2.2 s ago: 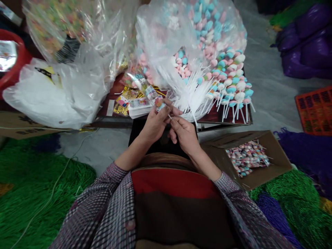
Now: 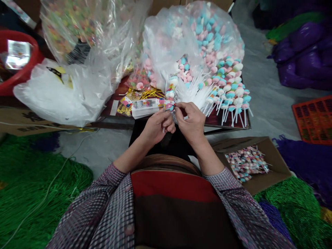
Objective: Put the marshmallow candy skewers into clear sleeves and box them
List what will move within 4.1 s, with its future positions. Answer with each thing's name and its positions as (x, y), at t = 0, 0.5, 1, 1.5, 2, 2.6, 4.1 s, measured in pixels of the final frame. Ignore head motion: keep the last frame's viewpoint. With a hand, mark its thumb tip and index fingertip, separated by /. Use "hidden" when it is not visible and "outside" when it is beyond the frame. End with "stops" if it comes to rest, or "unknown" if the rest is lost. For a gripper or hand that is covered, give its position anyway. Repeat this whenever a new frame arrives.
marshmallow skewer in clear sleeve: (171, 91) (182, 96) (174, 98) (173, 98) (166, 89) (158, 89) (162, 88)
left hand: (172, 110)/(168, 116) (171, 105)/(171, 107) (171, 109)/(173, 106) (169, 110)/(172, 109) (164, 104)/(172, 111) (170, 115)/(168, 119) (177, 98)/(181, 100)
right hand: (177, 107)/(173, 107) (177, 114)/(173, 116) (175, 110)/(171, 112) (170, 119)/(167, 122) (162, 120)/(162, 123) (171, 114)/(169, 120) (171, 118)/(168, 125)

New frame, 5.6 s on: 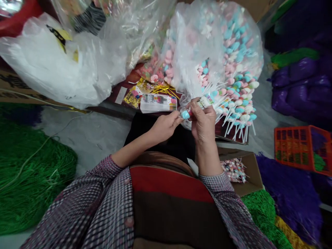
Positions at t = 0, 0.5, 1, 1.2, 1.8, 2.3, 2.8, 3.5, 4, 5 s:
marshmallow skewer in clear sleeve: (196, 109) (145, 76) (143, 76) (144, 76) (145, 77) (144, 79) (143, 80) (164, 81) (167, 83) (182, 94)
gold twist tie: hidden hidden hidden hidden hidden (169, 87) (167, 89) (161, 98) (164, 99) (173, 107)
left hand: (187, 120)/(179, 123) (147, 86)/(148, 97) (146, 85)/(148, 96) (145, 87)/(148, 96) (148, 85)/(149, 97) (146, 88)/(148, 98) (146, 89)/(148, 99) (162, 100)/(158, 103) (163, 93)/(160, 103) (176, 105)/(170, 115)
right hand: (194, 99)/(193, 103) (167, 87)/(163, 89) (170, 86)/(168, 87) (167, 90)/(165, 89) (166, 90)/(165, 90) (173, 87)/(170, 90) (170, 88)/(169, 92) (164, 98)/(160, 100) (166, 100)/(164, 100) (174, 105)/(170, 108)

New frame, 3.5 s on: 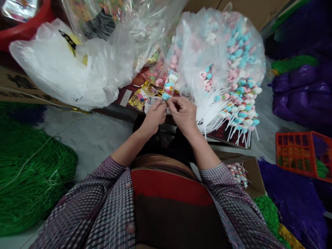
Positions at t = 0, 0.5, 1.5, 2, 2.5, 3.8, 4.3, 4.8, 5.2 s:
marshmallow skewer in clear sleeve: (170, 86) (172, 88) (187, 98) (184, 92) (185, 94) (181, 85) (201, 83) (228, 72) (168, 126)
gold twist tie: (165, 102) (169, 103) (178, 111) (177, 105) (178, 105) (176, 98) (184, 101) hidden hidden
left hand: (167, 104)/(163, 106) (168, 97)/(164, 107) (180, 109)/(174, 118) (181, 100)/(172, 110) (175, 102)/(173, 110) (181, 92)/(173, 102) (180, 99)/(183, 103) (178, 86)/(186, 103) (182, 90)/(176, 117)
right hand: (168, 101)/(164, 104) (171, 104)/(169, 103) (178, 109)/(174, 112) (182, 104)/(175, 109) (182, 106)/(177, 107) (179, 100)/(175, 101) (187, 100)/(185, 105) (228, 83)/(220, 87) (191, 107)/(185, 114)

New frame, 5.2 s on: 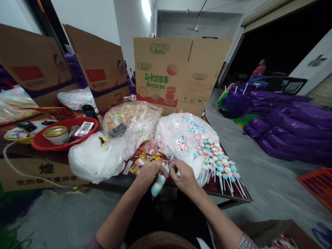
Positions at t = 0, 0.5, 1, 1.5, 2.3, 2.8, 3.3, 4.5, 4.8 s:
marshmallow skewer in clear sleeve: (159, 183) (166, 188) (194, 180) hidden hidden hidden hidden hidden hidden
clear printed sleeve: hidden hidden hidden hidden (158, 168) (164, 165) (168, 168) (170, 164) (165, 165)
left hand: (162, 157)/(164, 175) (169, 182)/(174, 183) (187, 192)/(196, 196) (158, 165)/(160, 164) (160, 163)/(159, 165) (169, 168)/(168, 167) (174, 169)/(170, 173) (177, 166)/(172, 175) (170, 161)/(164, 170)
right hand: (172, 166)/(170, 172) (173, 170)/(173, 175) (195, 173)/(195, 175) (313, 233)/(314, 233) (177, 189)/(169, 188) (174, 165)/(172, 169) (184, 169)/(183, 172) (185, 166)/(188, 181) (197, 161)/(194, 161)

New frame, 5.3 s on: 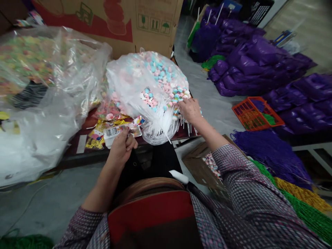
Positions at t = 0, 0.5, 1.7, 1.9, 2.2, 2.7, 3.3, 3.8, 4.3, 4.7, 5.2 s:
clear printed sleeve: (126, 129) (125, 130) (123, 135) (123, 135) (124, 136) (125, 139) (123, 138) (126, 137) (117, 130) (111, 124) (119, 123)
pastel marshmallow skewer: (181, 101) (187, 104) (169, 131) (167, 132) (167, 135) (163, 140) (160, 141) (155, 137) (145, 132) (141, 134) (141, 132)
left hand: (129, 126)/(130, 135) (123, 123)/(132, 136) (129, 135)/(129, 144) (127, 132)/(129, 142) (127, 135)/(128, 144) (129, 136)/(127, 144) (129, 136)/(127, 146) (133, 132)/(131, 131) (90, 126)/(129, 118) (123, 118)/(134, 121) (130, 112)/(138, 122)
right hand: (180, 105)/(178, 106) (210, 108)/(204, 110) (189, 130)/(184, 130) (185, 135)/(182, 133) (184, 136)/(182, 134) (184, 136)/(178, 138) (178, 140)/(174, 140) (173, 141)/(171, 141) (164, 140)/(162, 139) (160, 143)/(157, 140) (159, 142)/(155, 140)

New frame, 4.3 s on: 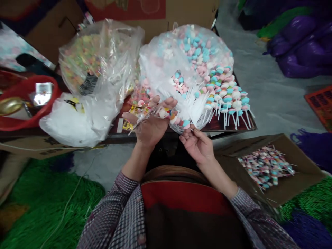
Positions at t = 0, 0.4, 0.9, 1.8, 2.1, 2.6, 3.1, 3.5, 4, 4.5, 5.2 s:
clear printed sleeve: (148, 113) (143, 107) (149, 107) (150, 106) (153, 108) (154, 113) (151, 110) (151, 105) (152, 112) (161, 106) (168, 107)
pastel marshmallow skewer: (174, 118) (169, 119) (169, 118) (166, 119) (166, 122) (165, 123) (161, 120) (160, 115) (157, 116) (163, 109) (168, 109)
left hand: (126, 106)/(159, 102) (154, 101)/(164, 105) (159, 96)/(166, 107) (159, 103)/(167, 108) (156, 103)/(164, 103) (159, 104)/(162, 114) (156, 99)/(159, 110) (154, 109)/(160, 109) (151, 106)/(158, 109) (167, 111)/(172, 114) (173, 122)/(166, 127)
right hand: (193, 128)/(191, 127) (188, 131)/(185, 127) (187, 130)/(183, 128) (178, 132)/(174, 134) (176, 133)/(171, 138) (175, 134)/(173, 137) (178, 136)/(176, 135) (176, 134)/(173, 137) (173, 133)/(171, 139) (176, 129)/(172, 133) (175, 119)/(172, 118)

